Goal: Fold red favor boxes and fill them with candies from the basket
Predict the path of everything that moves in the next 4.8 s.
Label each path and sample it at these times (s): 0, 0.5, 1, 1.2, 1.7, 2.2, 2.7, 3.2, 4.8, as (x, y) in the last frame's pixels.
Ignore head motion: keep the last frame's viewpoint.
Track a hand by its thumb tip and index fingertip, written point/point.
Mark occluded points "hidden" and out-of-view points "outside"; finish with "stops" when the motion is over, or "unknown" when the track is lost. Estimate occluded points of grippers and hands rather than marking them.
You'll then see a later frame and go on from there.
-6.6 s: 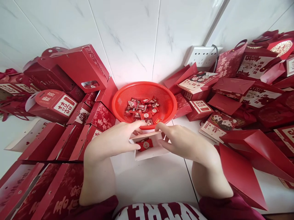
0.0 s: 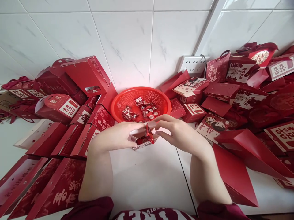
red favor box with cartoon couple: (143, 138) (143, 137) (149, 146) (147, 144) (147, 139) (149, 140) (148, 142) (147, 144) (146, 146)
left hand: (141, 145)/(144, 140) (139, 148)/(153, 129) (142, 154)/(161, 139) (143, 150)/(158, 140) (139, 137)/(150, 128) (142, 131)/(140, 128) (143, 128)/(139, 132) (149, 131)/(149, 135) (144, 137)/(134, 137)
right hand: (159, 131)/(155, 132) (153, 140)/(156, 145) (163, 152)/(163, 154) (163, 153)/(164, 156) (162, 144)/(163, 151) (158, 127)/(160, 126) (162, 127)/(166, 130) (161, 134)/(160, 138) (153, 136)/(163, 145)

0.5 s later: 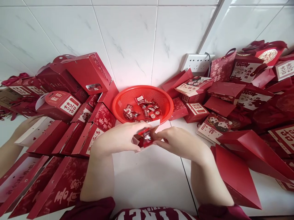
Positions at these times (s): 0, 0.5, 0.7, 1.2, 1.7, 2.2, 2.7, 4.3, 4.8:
red favor box with cartoon couple: (146, 137) (151, 146) (150, 144) (149, 139) (152, 139) (151, 141) (150, 143) (149, 145) (166, 159)
left hand: (141, 147)/(155, 129) (144, 154)/(165, 139) (146, 150)/(161, 140) (142, 136)/(152, 128) (144, 131)/(142, 127) (145, 127)/(141, 131) (152, 130)/(151, 134) (146, 136)/(136, 136) (158, 142)/(147, 149)
right hand: (155, 140)/(159, 145) (166, 152)/(166, 154) (165, 153)/(167, 156) (164, 144)/(166, 151) (161, 127)/(162, 125) (164, 127)/(168, 129) (164, 134)/(163, 137) (156, 136)/(165, 144) (174, 142)/(188, 148)

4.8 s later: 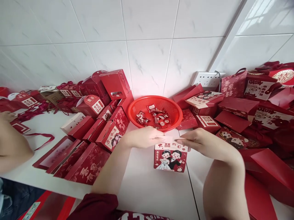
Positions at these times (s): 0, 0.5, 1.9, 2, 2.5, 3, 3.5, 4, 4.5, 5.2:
red favor box with cartoon couple: (170, 155) (131, 133) (109, 90) stops
red floral favor box with gold characters: (188, 120) (188, 120) (188, 120) (188, 120) (188, 120) (193, 123) (198, 121) (160, 160) (168, 166) (164, 149)
left hand: (165, 139)/(155, 143) (128, 117)/(121, 122) (113, 76)/(116, 69) (127, 81)/(130, 77) (179, 129)/(180, 124) (163, 147)/(166, 139) (155, 131)/(159, 125) (164, 147)/(169, 141) (162, 145)/(155, 145) (151, 147)/(156, 139)
right hand: (178, 141)/(191, 149) (192, 132)/(186, 133) (186, 126)/(183, 129) (187, 127)/(185, 129) (182, 123)/(183, 119) (195, 117)/(200, 117) (211, 121)/(209, 116) (166, 139)/(162, 140) (166, 142)/(173, 149) (166, 144)/(162, 143)

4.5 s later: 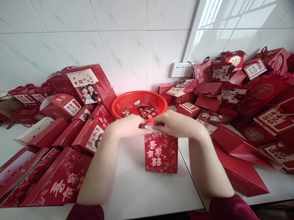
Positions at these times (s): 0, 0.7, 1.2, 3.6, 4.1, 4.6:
red floral favor box with gold characters: (161, 150) (153, 128) (136, 77) (159, 131) (151, 139) (146, 143)
left hand: (152, 131)/(145, 135) (139, 133)/(144, 125) (136, 98)/(136, 103) (160, 117)/(157, 123) (148, 118)/(151, 118) (140, 128)/(136, 134)
right hand: (155, 127)/(163, 132) (154, 119)/(149, 121) (152, 103)/(148, 99) unknown

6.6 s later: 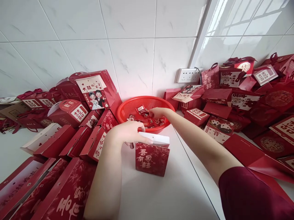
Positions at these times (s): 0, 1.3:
red and white wrapped candy: (151, 115) (163, 136)
left hand: (151, 142)/(144, 134) (149, 146)/(146, 143)
right hand: (150, 118)/(150, 116) (165, 131)/(159, 131)

